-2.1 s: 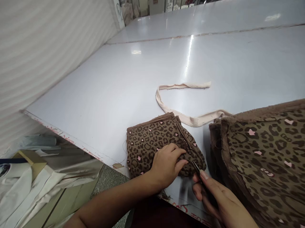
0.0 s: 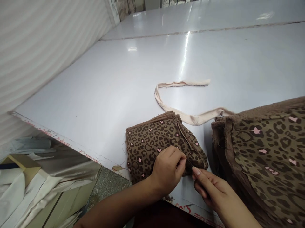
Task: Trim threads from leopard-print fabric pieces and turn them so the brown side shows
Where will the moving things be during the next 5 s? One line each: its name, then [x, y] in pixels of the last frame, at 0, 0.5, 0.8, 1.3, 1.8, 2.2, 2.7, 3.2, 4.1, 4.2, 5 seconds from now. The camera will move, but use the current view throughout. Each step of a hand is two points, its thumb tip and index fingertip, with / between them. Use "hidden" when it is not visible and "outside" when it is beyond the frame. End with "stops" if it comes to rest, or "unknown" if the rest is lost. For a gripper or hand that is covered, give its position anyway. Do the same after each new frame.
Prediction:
black thread snips: [194, 170] [197, 172] [195, 171] [194, 169] [206, 162] [209, 163] [206, 150] [206, 156] [205, 163] [205, 161] [196, 174]
leopard-print fabric piece: [162, 144] [162, 144] [162, 144] [162, 144] [162, 144] [162, 143] [162, 150] outside [282, 155] stops
leopard-print fabric piece: hidden hidden hidden hidden hidden hidden hidden [167, 152] [157, 149] [157, 148] [159, 150]
left hand: [183, 159]/[187, 163] [182, 159]/[185, 160] [183, 160]/[187, 163] [183, 160]/[188, 164] [182, 158]/[185, 161] [183, 161]/[185, 159] [168, 171]/[158, 143] outside [189, 173]/[183, 163] [191, 172]/[183, 162] [186, 165]/[187, 164]
right hand: [190, 166]/[202, 188] [196, 167]/[193, 183] [191, 165]/[197, 185] [190, 167]/[204, 189] [195, 158]/[196, 157] [198, 158]/[194, 152] [195, 146]/[184, 140] unknown

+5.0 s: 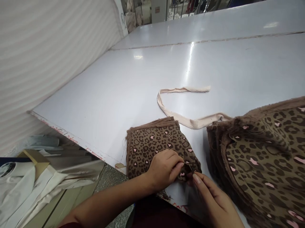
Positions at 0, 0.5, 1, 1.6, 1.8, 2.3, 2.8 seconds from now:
black thread snips: [192, 174] [199, 173] [199, 179] [196, 183] [195, 182] [193, 179] hidden
right hand: [195, 177]/[187, 174] [199, 175]/[192, 174] [198, 181]/[192, 190] [191, 175]/[187, 190] [190, 172]/[185, 187] [190, 172]/[189, 189] [199, 174]/[201, 181]

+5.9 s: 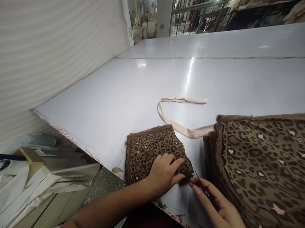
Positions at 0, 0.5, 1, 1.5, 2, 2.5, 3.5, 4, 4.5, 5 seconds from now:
black thread snips: [201, 185] [200, 185] [198, 181] [190, 190] [189, 187] [187, 183] [191, 183] [188, 184] [186, 180] [186, 179]
left hand: [184, 177]/[183, 162] [176, 174]/[175, 155] [179, 176]/[179, 173] [178, 171]/[178, 164] [177, 166]/[176, 169] [176, 170]/[175, 170] [176, 168]/[177, 171] [177, 169]/[179, 170] [177, 169]/[180, 171] [176, 170]/[180, 172]
right hand: [193, 188]/[191, 179] [186, 172]/[187, 173] [197, 185]/[193, 182] [190, 190]/[187, 202] [188, 187]/[183, 196] [186, 179]/[180, 186] [191, 186]/[183, 189] [186, 183]/[182, 196] [184, 175]/[189, 204] [182, 174]/[191, 200]

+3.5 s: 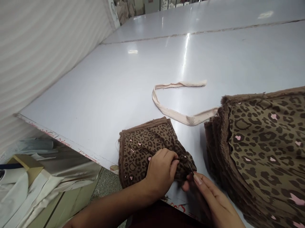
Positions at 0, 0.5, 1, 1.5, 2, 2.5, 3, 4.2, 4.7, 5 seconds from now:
black thread snips: [193, 174] [190, 177] [188, 173] [188, 173] [196, 165] [199, 162] [203, 135] [261, 217] [205, 187] [206, 184]
leopard-print fabric piece: [152, 150] [153, 150] [153, 150] [152, 150] [152, 151] [154, 151] [158, 151] [273, 153] stops
left hand: [176, 161]/[178, 162] [178, 161]/[180, 162] [178, 162]/[181, 164] [176, 163]/[181, 165] [175, 162]/[178, 165] [173, 161]/[175, 159] [148, 160]/[156, 146] [172, 165]/[170, 159] [182, 173]/[177, 165] [180, 165]/[177, 162]
right hand: [194, 178]/[185, 180] [188, 176]/[184, 190] [186, 169]/[192, 198] [183, 169]/[195, 194] [185, 164]/[187, 157] [188, 160]/[183, 156] [188, 136]/[178, 131] [242, 210]/[223, 197] [196, 186]/[189, 178] [198, 186]/[190, 178]

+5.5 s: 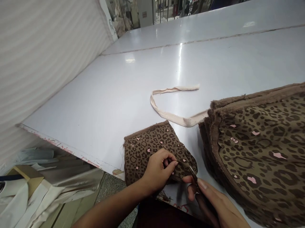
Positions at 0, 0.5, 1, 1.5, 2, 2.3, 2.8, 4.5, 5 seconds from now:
black thread snips: [195, 180] [190, 181] [186, 178] [186, 178] [188, 179] [187, 178] [187, 178] hidden hidden
leopard-print fabric piece: [156, 152] [157, 152] [157, 152] [157, 153] [157, 153] [157, 153] [157, 153] [164, 120] [264, 144]
left hand: [176, 161]/[177, 163] [176, 167]/[177, 166] [174, 166]/[177, 169] [175, 167]/[178, 169] [175, 166]/[177, 169] [175, 167]/[178, 170] [175, 167]/[178, 168] [146, 140]/[153, 132] outside
right hand: [199, 181]/[188, 182] [187, 176]/[181, 185] [185, 173]/[178, 185] [184, 173]/[181, 186] [185, 174]/[181, 185] [184, 176]/[181, 185] [184, 174]/[186, 190] unknown

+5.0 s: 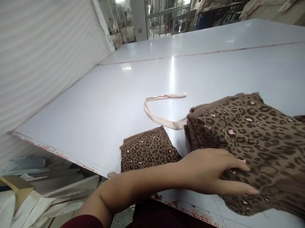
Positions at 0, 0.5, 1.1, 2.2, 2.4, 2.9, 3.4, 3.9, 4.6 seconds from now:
black thread snips: hidden [202, 183] [187, 178] [178, 174] [180, 173] [175, 173] [174, 174] [174, 175] [187, 175]
left hand: [247, 180]/[248, 169] [170, 168]/[167, 162] [166, 166]/[168, 164] [168, 165]/[168, 162] [169, 166]/[169, 161] [166, 163]/[168, 165] [165, 165]/[167, 165] [166, 166]/[168, 169] [165, 165]/[167, 165]

